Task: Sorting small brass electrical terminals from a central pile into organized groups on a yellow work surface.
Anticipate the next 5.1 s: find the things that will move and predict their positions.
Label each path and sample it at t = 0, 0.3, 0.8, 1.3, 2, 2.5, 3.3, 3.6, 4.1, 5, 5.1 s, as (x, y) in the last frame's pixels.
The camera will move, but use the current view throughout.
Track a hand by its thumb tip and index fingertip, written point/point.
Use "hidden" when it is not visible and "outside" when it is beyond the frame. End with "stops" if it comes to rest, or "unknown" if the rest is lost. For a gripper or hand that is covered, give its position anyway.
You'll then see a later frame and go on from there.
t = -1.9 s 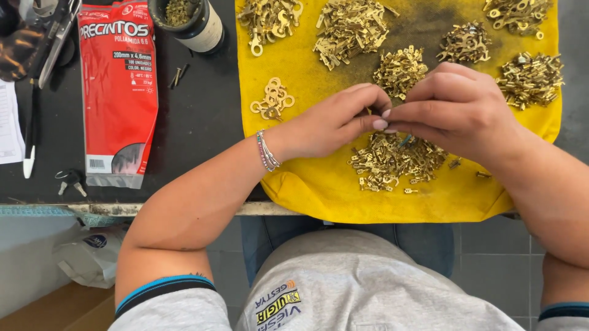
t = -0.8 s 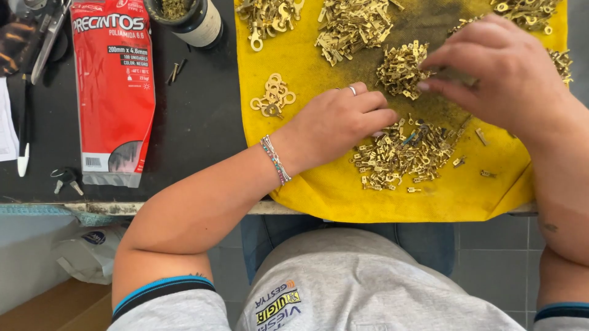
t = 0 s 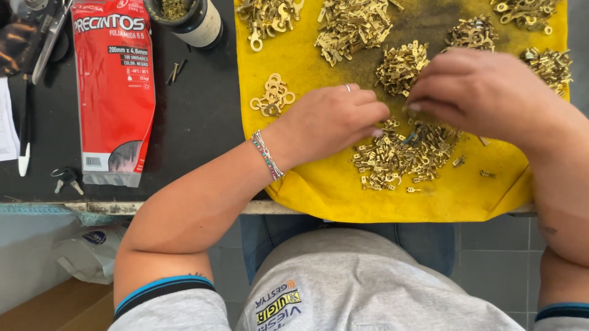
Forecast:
left hand: (377, 133)/(372, 121) (373, 171)/(383, 138) (374, 156)/(373, 142) (367, 173)/(381, 142) (364, 172)/(370, 152) (367, 155)/(381, 140) (357, 145)/(345, 134) (355, 155)/(347, 139) (346, 133)/(345, 139) (367, 138)/(364, 130) (372, 136)/(375, 128)
right hand: (410, 111)/(416, 97) (415, 64)/(422, 57) (436, 110)/(431, 100) (434, 149)/(424, 136) (428, 142)/(424, 133) (427, 146)/(419, 134) (416, 134)/(409, 122) (410, 134)/(405, 121) (416, 129)/(409, 115) (406, 140)/(404, 117) (393, 149)/(396, 120)

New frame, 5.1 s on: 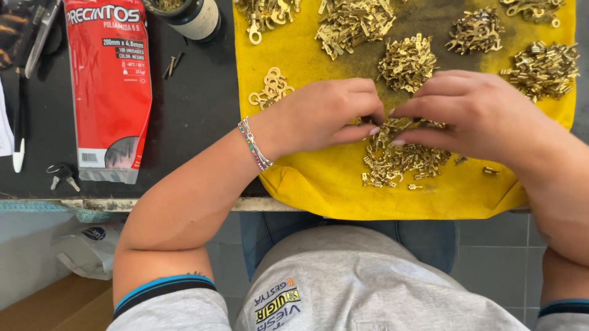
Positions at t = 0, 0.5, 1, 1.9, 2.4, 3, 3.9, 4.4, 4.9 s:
small brass crimp terminal: (380, 124) (389, 120) (504, 71) hidden hidden hidden hidden hidden hidden
small brass crimp terminal: hidden hidden hidden hidden hidden hidden (404, 115) (554, 60) hidden
left hand: (374, 132)/(377, 124) (383, 120)/(383, 116) (378, 118)/(390, 94) (351, 140)/(388, 107) (353, 137)/(372, 115) (353, 129)/(373, 122) (398, 119)/(405, 90) (378, 173)/(408, 138) (381, 168)/(406, 151)
right hand: (395, 146)/(399, 116) (390, 129)/(399, 111) (519, 81)/(526, 61) (541, 36)/(556, 24) (400, 143)/(384, 118) (413, 139)/(408, 123) (411, 118)/(414, 110) (555, 63)/(569, 60) (459, 151)/(450, 146)

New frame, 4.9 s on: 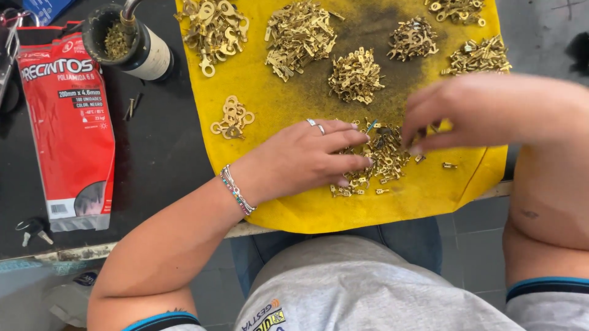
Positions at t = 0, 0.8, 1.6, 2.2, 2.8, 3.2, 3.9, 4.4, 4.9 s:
left hand: (345, 181)/(364, 162) (344, 180)/(359, 155) (337, 170)/(350, 148) (336, 165)/(332, 143) (338, 162)/(355, 134) (339, 158)/(359, 152) (343, 157)/(350, 163) (349, 179)/(357, 160) (338, 180)/(331, 153)
right hand: (415, 155)/(407, 150) (397, 154)/(388, 150) (389, 148)/(385, 140) (388, 148)/(382, 143) (474, 40)/(463, 35) outside (409, 156)/(399, 151) (411, 158)/(397, 153) (393, 171)/(390, 168)

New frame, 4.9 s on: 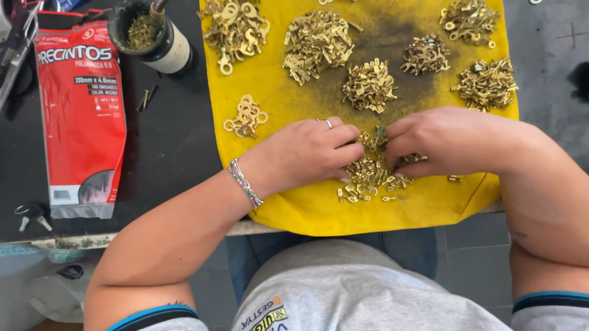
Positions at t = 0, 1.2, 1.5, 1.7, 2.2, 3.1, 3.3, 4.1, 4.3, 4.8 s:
left hand: (344, 182)/(340, 155) (359, 168)/(346, 159) (353, 149)/(326, 136) (338, 184)/(341, 152) (344, 153)/(339, 147) (339, 196)/(346, 181) (353, 195)/(350, 180) (359, 192)/(348, 188) (356, 184)/(349, 187) (346, 192)/(342, 178)
right hand: (399, 177)/(395, 174) (419, 157)/(407, 157) (456, 31)/(457, 27) (447, 41)/(450, 30) (382, 174)/(378, 161) (392, 194)/(389, 183) (383, 188)/(378, 183) (416, 126)/(411, 119) (450, 40)/(454, 36) (416, 75)/(419, 64)

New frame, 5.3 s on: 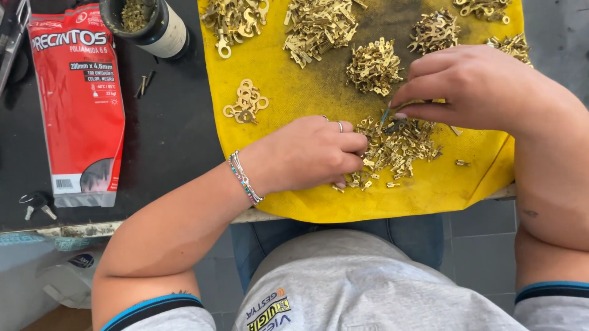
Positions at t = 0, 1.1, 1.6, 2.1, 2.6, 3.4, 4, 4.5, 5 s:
left hand: (342, 188)/(342, 169) (349, 158)/(336, 167) (349, 155)/(338, 166) (352, 144)/(356, 147) (374, 148)/(361, 139) (369, 159)/(366, 156) (382, 161)/(384, 162) (367, 181)/(366, 170) (362, 161)/(354, 167)
right hand: (400, 114)/(395, 107) (425, 165)/(420, 162) (508, 56)/(510, 47) (445, 110)/(448, 94) (392, 151)/(385, 143) (518, 59)/(523, 49) (401, 164)/(389, 153) (512, 38)/(512, 31) (516, 37)/(520, 30)

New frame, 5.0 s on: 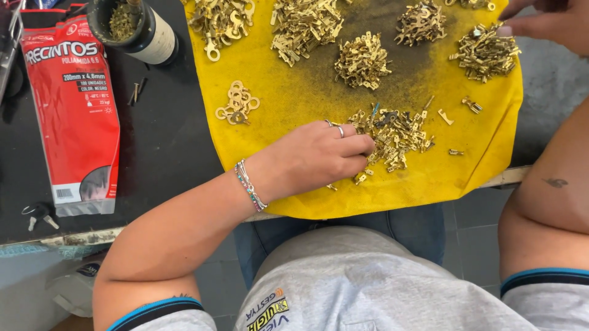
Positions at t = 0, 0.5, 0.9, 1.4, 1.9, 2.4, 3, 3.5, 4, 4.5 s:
small brass fork terminal: hidden hidden hidden (363, 150) (363, 135) (357, 140) (393, 76) (420, 29) hidden hidden
left hand: (353, 158)/(346, 164) (358, 164)/(352, 157) (360, 158)/(353, 154) (356, 144)/(365, 147) (353, 132)/(372, 124) (349, 139)/(371, 127) (356, 157)/(370, 143) (354, 153)/(368, 143) (351, 181)/(371, 151) (346, 151)/(341, 137)
right hand: (503, 25)/(507, 19) (376, 179)/(368, 174) (365, 174)/(358, 170) unknown

